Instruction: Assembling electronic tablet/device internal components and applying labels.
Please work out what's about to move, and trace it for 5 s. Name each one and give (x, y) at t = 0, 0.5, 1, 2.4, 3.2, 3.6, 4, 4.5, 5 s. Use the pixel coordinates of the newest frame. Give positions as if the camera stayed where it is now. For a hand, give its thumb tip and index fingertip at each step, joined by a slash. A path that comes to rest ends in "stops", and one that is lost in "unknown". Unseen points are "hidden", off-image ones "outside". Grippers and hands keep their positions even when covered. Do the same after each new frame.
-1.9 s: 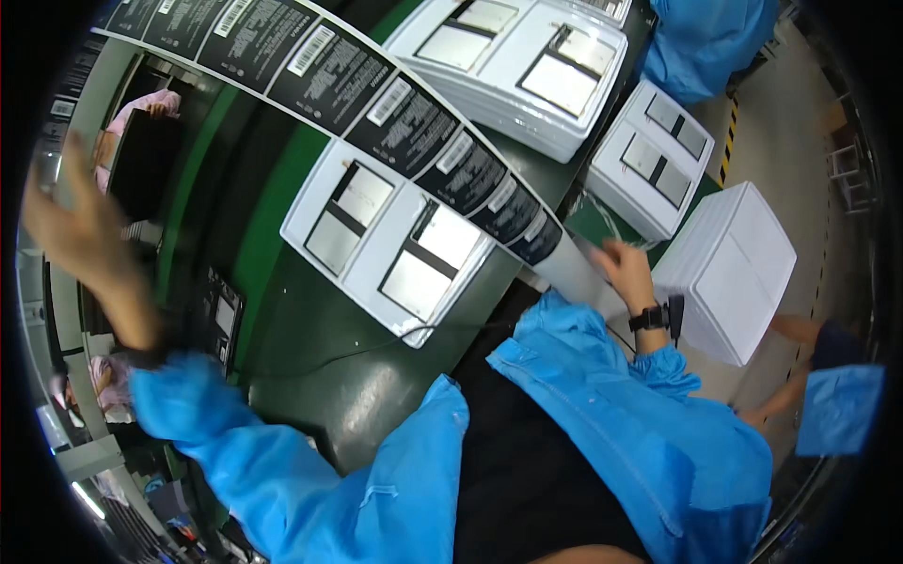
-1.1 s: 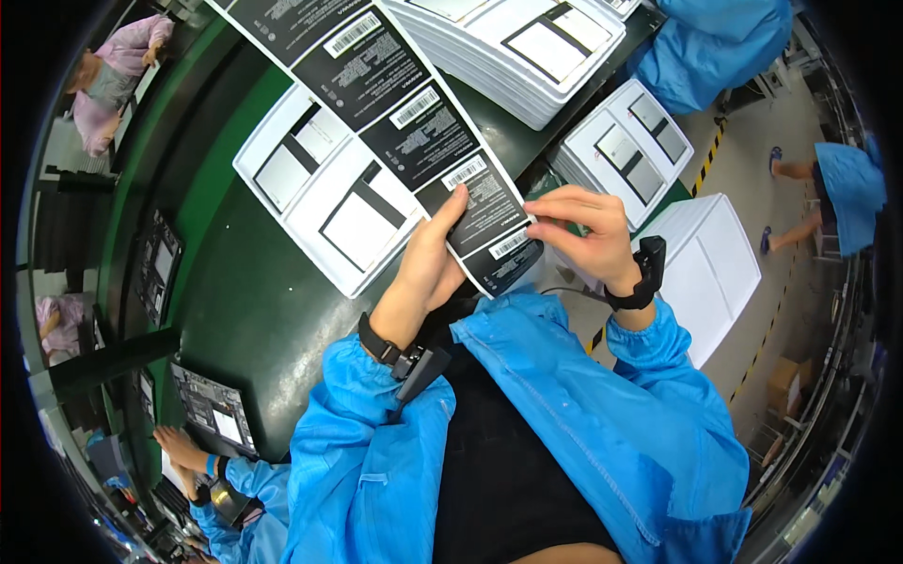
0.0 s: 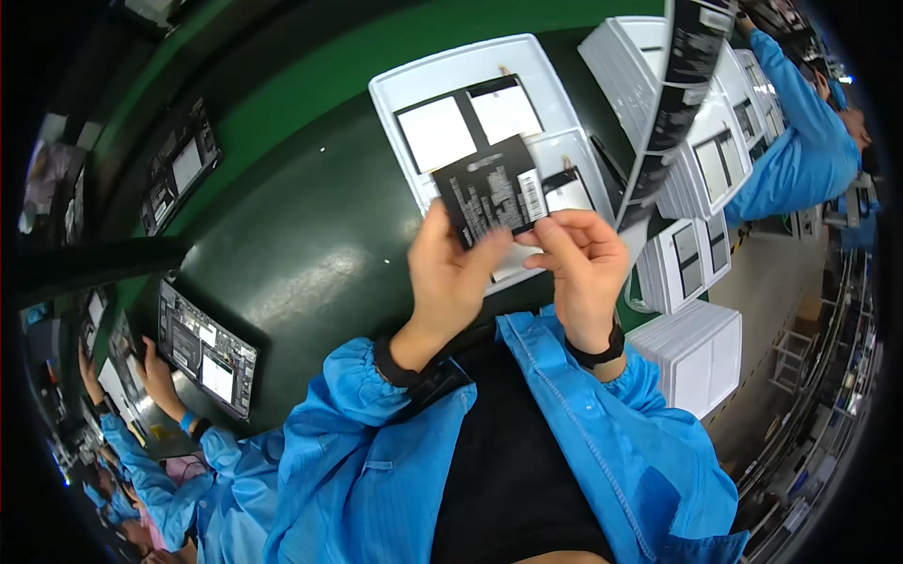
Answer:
long backing strip of black labels: (677, 106) (677, 106) (677, 106) (677, 106) (661, 114) (681, 123) (681, 150) (687, 173) (683, 177)
black barcode label: (491, 193) (473, 159) (442, 134) (435, 122) (446, 127) stops
black barcode label: hidden hidden hidden hidden (627, 246) (635, 246) (637, 250) (635, 267) (636, 274)
black barcode label: hidden hidden hidden hidden (628, 187) (644, 191) (646, 193) (650, 218) (650, 225)
black barcode label: hidden hidden hidden hidden (625, 112) (642, 115) (658, 117) (676, 144) (670, 145)
black barcode label: hidden hidden hidden hidden (619, 31) (638, 38) (670, 60) (691, 92) (681, 91)
left hand: (505, 229)/(482, 182) (404, 163)/(404, 134) (385, 156)/(387, 139) (490, 197)/(479, 133) (633, 184)/(641, 188) (639, 180)/(653, 194) (654, 188)/(661, 204) (656, 221)/(659, 222) (655, 225)/(661, 236)
right hand: (545, 225)/(545, 215) (501, 154)/(503, 149) (468, 130)/(480, 125) (514, 163)/(511, 141) (659, 242)/(669, 221) (670, 246)/(684, 229) (661, 250)/(672, 236) (660, 269)/(672, 260) (662, 277)/(673, 268)

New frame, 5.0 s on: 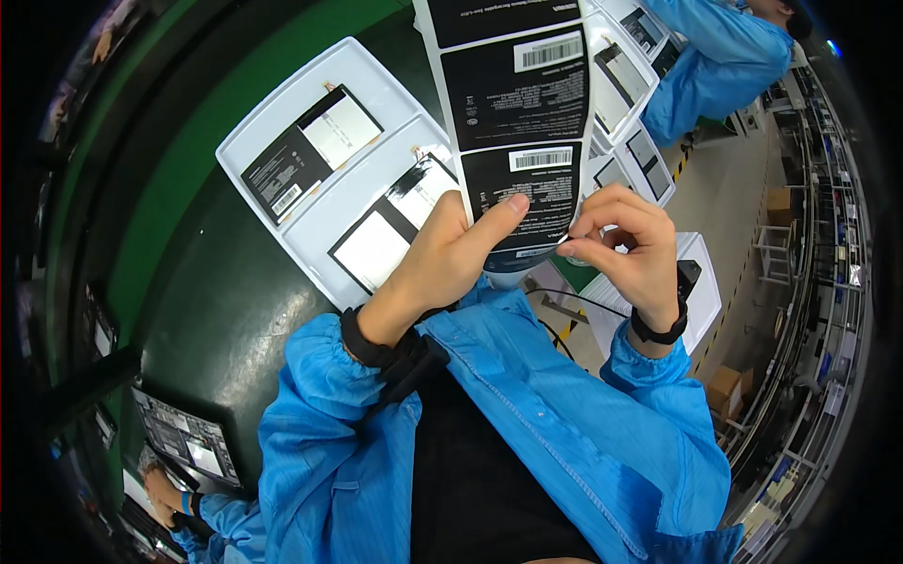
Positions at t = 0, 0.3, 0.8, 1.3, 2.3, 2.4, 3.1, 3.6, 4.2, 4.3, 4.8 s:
long backing strip of black labels: (516, 127) (503, 125) (496, 130) (474, 132) (389, 121) stops
black barcode label: (522, 258) (523, 252) (525, 255) (547, 243) (394, 259) (385, 255) (376, 257) (374, 257) (373, 254) (372, 255) (376, 245)
black barcode label: (522, 193) (512, 186) (510, 180) (482, 151) hidden hidden hidden hidden hidden hidden hidden
black barcode label: (515, 87) (496, 80) (486, 81) (457, 62) hidden hidden hidden hidden hidden hidden hidden
black barcode label: (504, 17) (483, 12) (467, 19) hidden hidden hidden hidden hidden hidden hidden hidden
left hand: (519, 196)/(543, 201) (516, 191)/(543, 185) (488, 175)/(540, 177) (473, 154)/(502, 173) (345, 301)/(337, 274) (326, 296)/(318, 272) (355, 312)/(361, 287) (360, 305)/(366, 284) (383, 335)/(382, 297) (386, 338)/(381, 298) (416, 342)/(400, 259)
right hand: (563, 247)/(573, 232) (562, 244)/(572, 230) (572, 234)/(577, 218) (599, 241)/(609, 240) (422, 236)/(421, 227) (413, 232)/(417, 225) (410, 234)/(414, 223) (411, 234)/(414, 223) (413, 235)/(413, 220) (416, 237)/(416, 221) (454, 230)/(444, 214)

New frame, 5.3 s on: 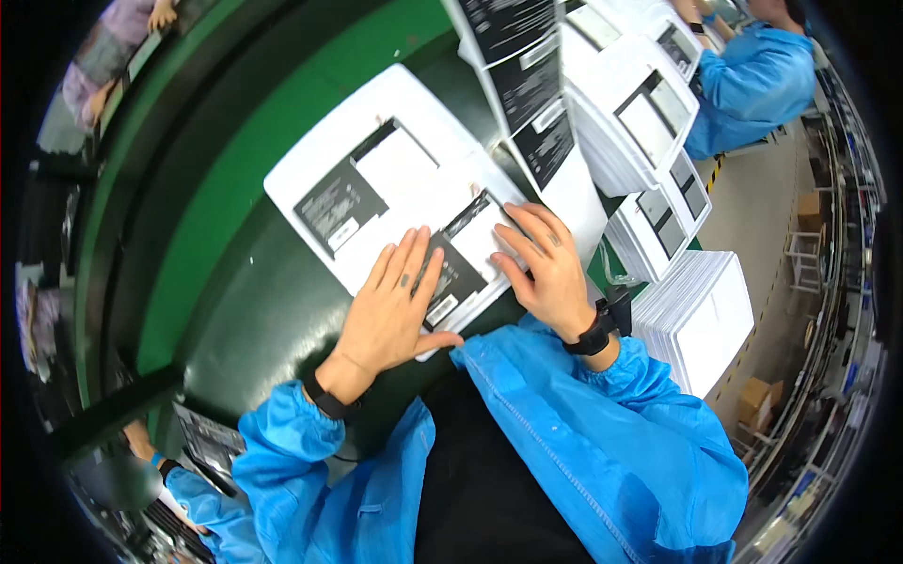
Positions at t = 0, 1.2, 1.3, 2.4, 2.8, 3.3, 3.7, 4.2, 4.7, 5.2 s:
long backing strip of black labels: (533, 102) (533, 102) (533, 102) (533, 102) (533, 102) (461, 74) (498, 99) (509, 97) (514, 54) (514, 54)
black barcode label: (446, 282) (420, 259) (420, 259) hidden hidden hidden hidden hidden hidden hidden
black barcode label: (545, 141) (545, 141) (545, 141) (545, 141) (545, 141) (552, 197) (590, 239) (666, 282) (399, 197) (366, 197)
black barcode label: (525, 79) (525, 79) (525, 79) (525, 79) (525, 79) (504, 111) (537, 144) (529, 123) (516, 74) (516, 74)
black barcode label: (508, 21) (508, 21) (508, 21) (508, 21) (508, 21) (443, 20) (481, 22) (474, 27) (503, 9) (503, 9)
white tray holding two batteries: (626, 73) (601, 71) (580, 72) (417, 214) (407, 206) stops
left hand: (460, 343)/(439, 251) (580, 150)/(566, 117) (568, 131)/(561, 112) (365, 263)/(315, 245) (363, 250)/(300, 233) (512, 115)/(515, 105) (533, 138)/(555, 128) (542, 128)/(563, 136) (402, 243)/(400, 205) (319, 230)/(309, 209)
right hand: (500, 258)/(500, 226) (634, 150)/(632, 144) (614, 166)/(614, 157) (527, 209)/(520, 180) (521, 260)/(520, 216) (569, 154)/(568, 124) (615, 194)/(617, 173) (708, 252)/(721, 252) (500, 223)/(507, 180) (400, 174)/(405, 166)

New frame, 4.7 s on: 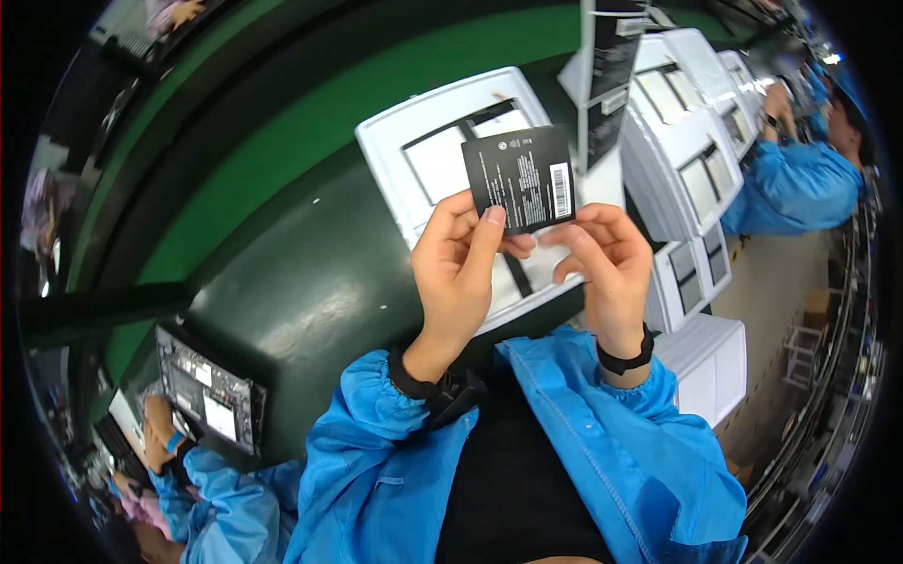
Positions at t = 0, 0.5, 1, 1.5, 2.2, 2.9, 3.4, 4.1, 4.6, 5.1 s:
long backing strip of black labels: (607, 106) (607, 106) (607, 106) (607, 106) (607, 106) (569, 68) (588, 46) (613, 76) (591, 77) (622, 183)
black barcode label: (519, 179) (459, 179) (445, 166) (442, 164) (441, 151) (429, 151) stops
black barcode label: (605, 124) (605, 124) (605, 124) (605, 124) (605, 124) (586, 122) (624, 158) (649, 184) (684, 226) (485, 299)
black barcode label: (612, 70) (612, 70) (612, 70) (612, 70) (612, 70) (585, 52) (619, 80) (640, 97) (599, 58) (602, 63)
left hand: (499, 222)/(500, 191) (399, 197)/(396, 175) (403, 203)/(407, 182) (418, 212)/(425, 189) (479, 214)/(473, 148) (555, 110)/(542, 72) (616, 67)/(637, 79) (648, 85)/(668, 101) (575, 92)/(522, 56) (473, 302)/(477, 274)
right hand: (579, 228)/(589, 196) (488, 169)/(490, 165) (474, 154)/(480, 151) (473, 155)/(479, 150) (510, 177)/(504, 157) (639, 120)/(644, 101) (674, 143)/(683, 123) (700, 174)/(715, 170) (728, 243)/(725, 228) (517, 286)/(509, 251)

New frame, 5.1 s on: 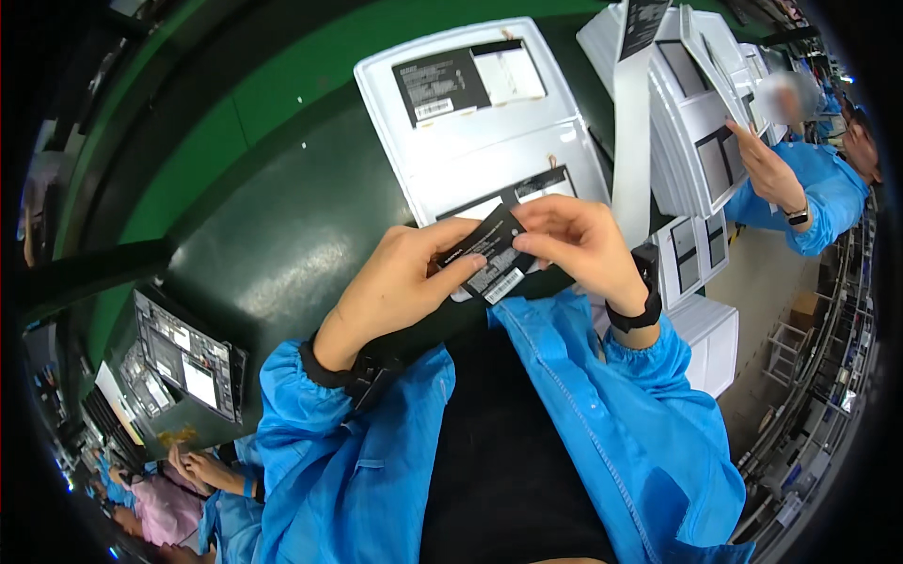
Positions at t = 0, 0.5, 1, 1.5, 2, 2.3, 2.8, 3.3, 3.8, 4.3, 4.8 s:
black barcode label: (490, 255) (497, 242) (490, 239) (489, 239) (487, 235) (485, 215) (486, 225) (477, 207) hidden hidden hidden
white tray holding two batteries: (697, 113) (697, 113) (697, 113) (697, 113) (697, 113) (697, 113) (693, 119) (714, 100) (689, 114) (495, 161) (491, 152)
left hand: (477, 257)/(483, 227) (424, 266)/(430, 246) (440, 278)/(453, 259) (458, 286)/(465, 266) (476, 314)/(484, 254) (520, 323)/(539, 242) (512, 313)/(531, 238) (636, 240)/(639, 161) (679, 116)/(673, 114) (421, 155)/(391, 138) (433, 143)/(385, 97)
right hand: (527, 244)/(520, 205) (526, 230)/(525, 224) (522, 228)/(524, 224) (521, 230)/(524, 223) (562, 224)/(561, 210) (560, 231)/(559, 217) (685, 165)/(704, 156) (721, 151)/(722, 146) (683, 205)/(689, 194) (586, 195)/(591, 164) (583, 225)/(578, 195)

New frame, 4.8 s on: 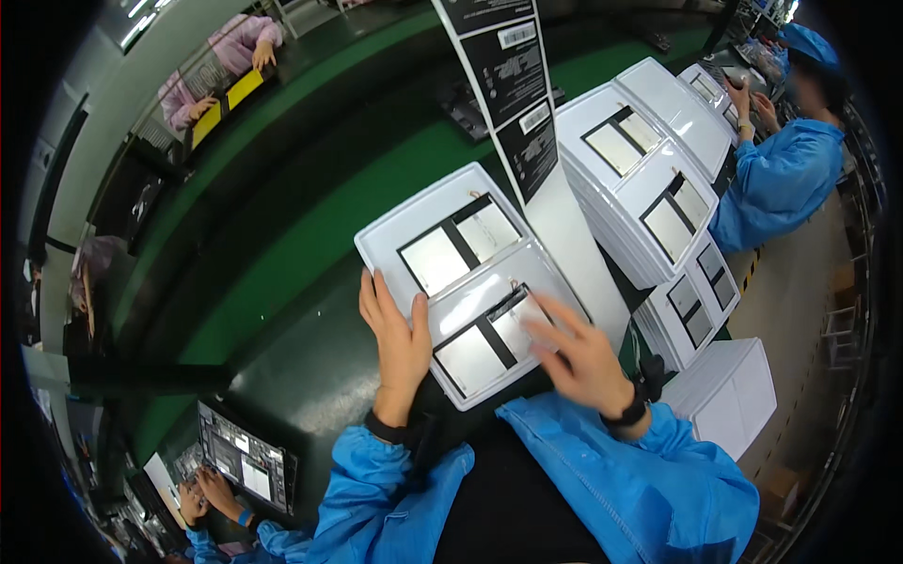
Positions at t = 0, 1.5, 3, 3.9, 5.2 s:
long backing strip of black labels: (533, 162) (540, 102) (573, 164) stops
black barcode label: (529, 148) (570, 173) (459, 256) (448, 261) (447, 243)
left hand: (421, 291)/(379, 262) (565, 71)/(590, 83) (408, 291)/(404, 275) (409, 303)/(427, 282) (456, 257)/(446, 202)
right hand: (551, 328)/(540, 305) (626, 141)/(624, 123) (470, 244)/(476, 236) (466, 246)/(473, 238) (481, 303)/(472, 275)

